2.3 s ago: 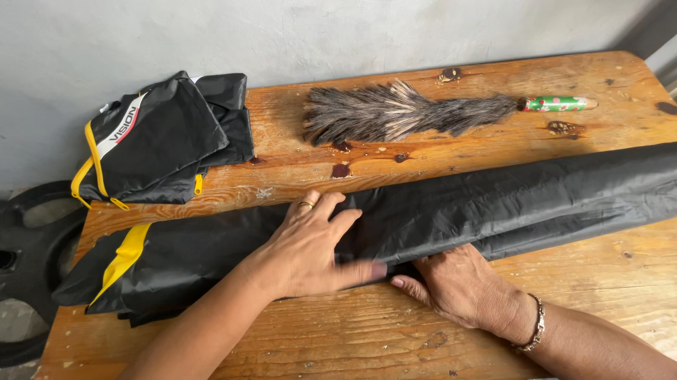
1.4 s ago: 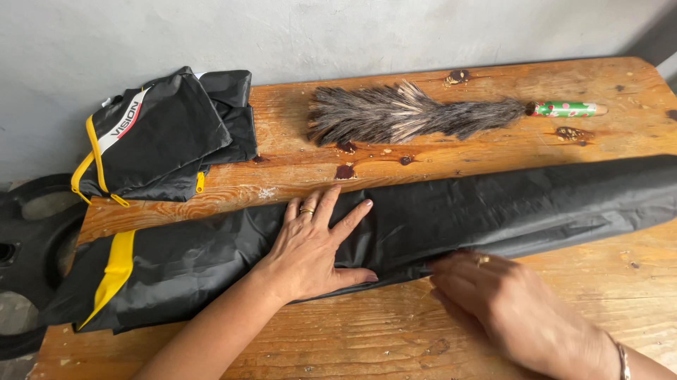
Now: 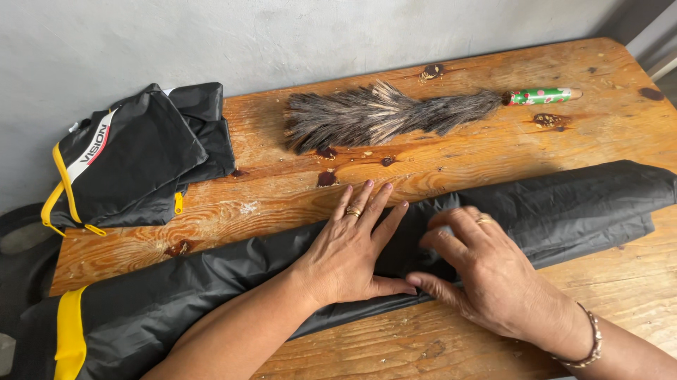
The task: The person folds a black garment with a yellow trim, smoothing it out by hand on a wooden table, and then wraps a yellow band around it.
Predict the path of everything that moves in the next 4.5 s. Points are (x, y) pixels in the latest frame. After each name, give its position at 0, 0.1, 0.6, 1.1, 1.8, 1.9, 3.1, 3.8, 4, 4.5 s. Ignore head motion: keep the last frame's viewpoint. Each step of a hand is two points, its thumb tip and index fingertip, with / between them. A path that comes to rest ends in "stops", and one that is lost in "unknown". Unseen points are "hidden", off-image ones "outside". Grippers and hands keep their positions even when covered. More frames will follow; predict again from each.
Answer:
long folded black garment with yellow trim: (365, 259) (364, 259) (365, 248) (348, 241) (342, 236) (341, 238) (341, 241) (338, 243) (331, 242) (340, 241)
left hand: (414, 289)/(406, 204) (414, 294)/(406, 206) (399, 254)/(395, 195) (386, 232)/(383, 184) (390, 253)/(396, 198) (391, 254)/(395, 198) (394, 266)/(380, 187) (389, 277)/(367, 179) (393, 275)/(366, 180) (391, 278)/(352, 182)
right hand: (410, 279)/(423, 247) (413, 282)/(416, 220) (460, 257)/(427, 213) (396, 297)/(398, 269) (466, 211)/(480, 223) (471, 219)/(487, 228) (367, 268)/(389, 195) (371, 268)/(379, 195) (420, 201)/(444, 144) (389, 236)/(376, 190)

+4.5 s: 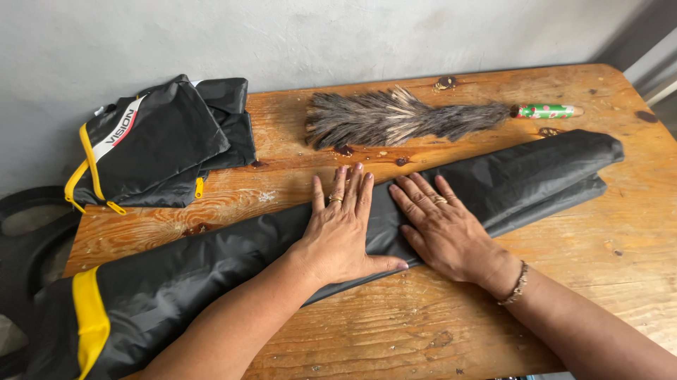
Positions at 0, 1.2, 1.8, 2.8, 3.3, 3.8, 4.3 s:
long folded black garment with yellow trim: (354, 234) (474, 214) (494, 213) (485, 216) (495, 214) (487, 210) (482, 212)
left hand: (404, 271)/(369, 178) (384, 253)/(359, 189) (365, 253)/(329, 185) (342, 223)/(343, 217) (357, 244)/(358, 238) (368, 234)/(358, 225) (366, 210)/(356, 232)
right hand: (401, 233)/(391, 188) (474, 216)/(462, 191) (446, 220)/(462, 165) (425, 251)/(404, 205) (394, 212)/(384, 186) (364, 212)/(350, 178) (370, 207)/(366, 200)

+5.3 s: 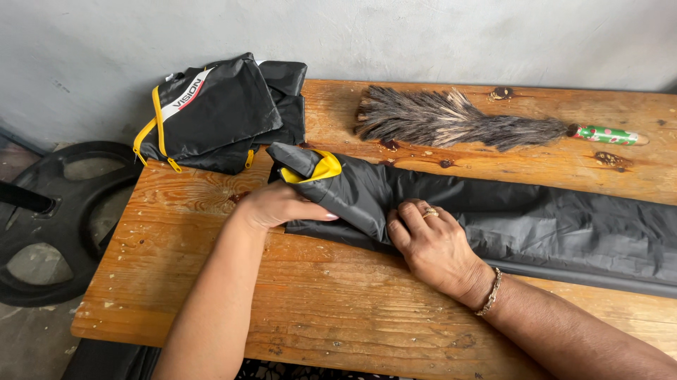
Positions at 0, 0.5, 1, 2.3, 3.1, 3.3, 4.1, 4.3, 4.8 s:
long folded black garment with yellow trim: (534, 230) (530, 237) (523, 237) (520, 215) (506, 207) (497, 208) (489, 206) (466, 210) (405, 228)
left hand: (330, 219)/(343, 185) (354, 180)/(337, 169) (295, 168)/(253, 155) (393, 216)/(378, 171) (377, 219)/(364, 171) (380, 218)/(363, 172) (377, 221)/(361, 175) (365, 211)/(341, 173) (431, 222)/(429, 178)
right hand: (394, 226)/(393, 219) (386, 234)/(380, 224) (403, 256)/(378, 217) (394, 258)/(403, 201) (374, 240)/(384, 186) (478, 192)/(497, 154) (499, 185)/(521, 149) (490, 184)/(524, 151) (479, 194)/(505, 155)

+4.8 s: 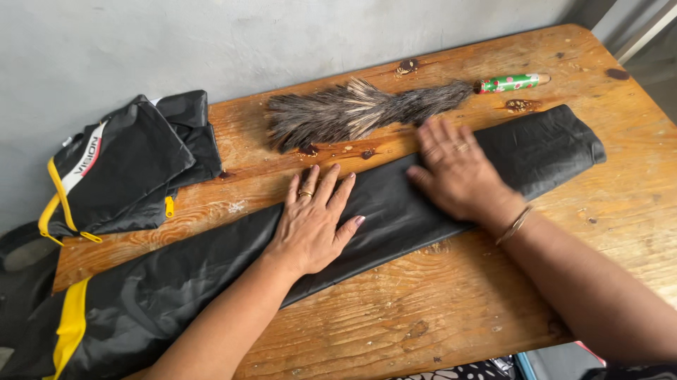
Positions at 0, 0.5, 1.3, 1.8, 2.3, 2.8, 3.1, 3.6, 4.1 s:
long folded black garment with yellow trim: (344, 229) (345, 222) (353, 232) (354, 229) (346, 226) (346, 227) (339, 221) (330, 213) (333, 211)
left hand: (361, 219)/(350, 174) (338, 197)/(322, 171) (334, 190)/(312, 193) (329, 187)/(307, 187) (375, 243)/(355, 178) (371, 271)/(362, 191) (364, 249)/(357, 187) (348, 233)/(348, 180) (344, 216)/(359, 176)
right hand: (407, 174)/(422, 128) (371, 211)/(376, 166) (378, 197)/(393, 160) (383, 278)/(349, 217) (383, 228)/(362, 203) (386, 219)/(361, 200) (375, 250)/(378, 237) (376, 234)/(374, 231) (378, 245)/(381, 248)

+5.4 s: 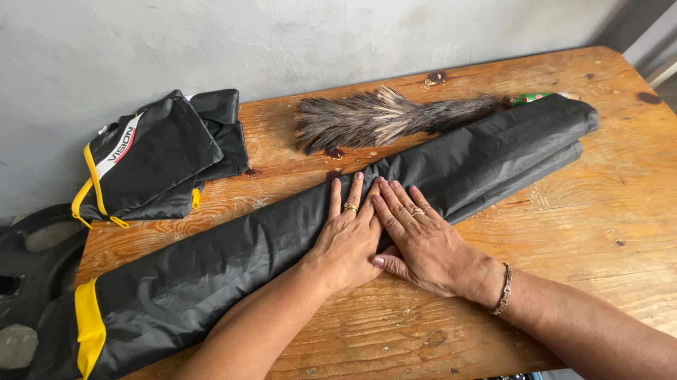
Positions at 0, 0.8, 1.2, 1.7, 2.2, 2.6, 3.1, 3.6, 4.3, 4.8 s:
long folded black garment with yellow trim: (349, 220) (346, 221) (344, 221) (345, 221) (361, 229) (371, 224) (411, 218) (414, 220) (414, 218) (409, 220)
left hand: (395, 255)/(385, 196) (399, 249)/(387, 192) (394, 257)/(359, 172) (409, 257)/(366, 177) (419, 272)/(383, 186) (411, 272)/(373, 184) (372, 223)/(343, 179) (364, 226)/(343, 180) (362, 226)/(344, 182) (332, 221)/(307, 185)
right hand: (370, 267)/(372, 198) (401, 205)/(410, 156) (371, 258)/(369, 196) (388, 218)/(388, 170) (393, 216)/(400, 166) (382, 240)/(380, 189) (366, 266)/(367, 206) (395, 223)/(409, 170) (379, 237)/(370, 188) (381, 232)/(388, 176)

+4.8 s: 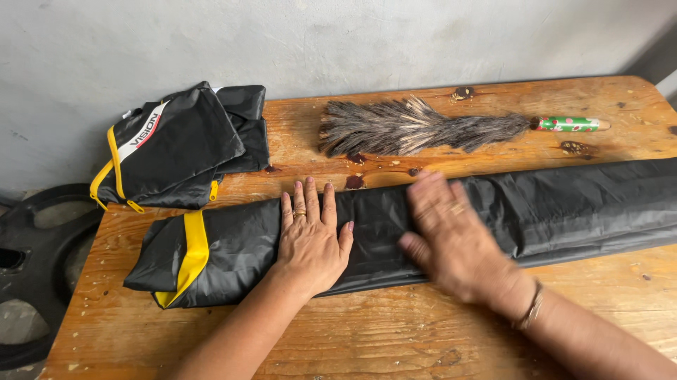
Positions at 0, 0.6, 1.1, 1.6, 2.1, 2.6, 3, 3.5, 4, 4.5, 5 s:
long folded black garment with yellow trim: (428, 232) (429, 230) (431, 226) (431, 228) (434, 227) (449, 225) (448, 221) (448, 219) (449, 229) (414, 249) (396, 256)
left hand: (350, 226)/(327, 188) (351, 226)/(328, 185) (352, 225)/(328, 185) (371, 266)/(344, 202) (309, 253)/(323, 213) (318, 217)/(316, 202) (325, 219)/(332, 186) (326, 224)/(330, 196) (312, 223)/(315, 227) (387, 227)/(374, 199) (347, 237)/(340, 193)
right hand: (399, 241)/(411, 186) (379, 289)/(372, 227) (374, 301)/(367, 221) (382, 278)/(366, 222) (404, 253)/(368, 223) (406, 245)/(372, 221) (368, 262)/(344, 209) (372, 212)/(348, 180) (371, 269)/(349, 238) (353, 308)/(332, 289) (348, 308)/(362, 232)

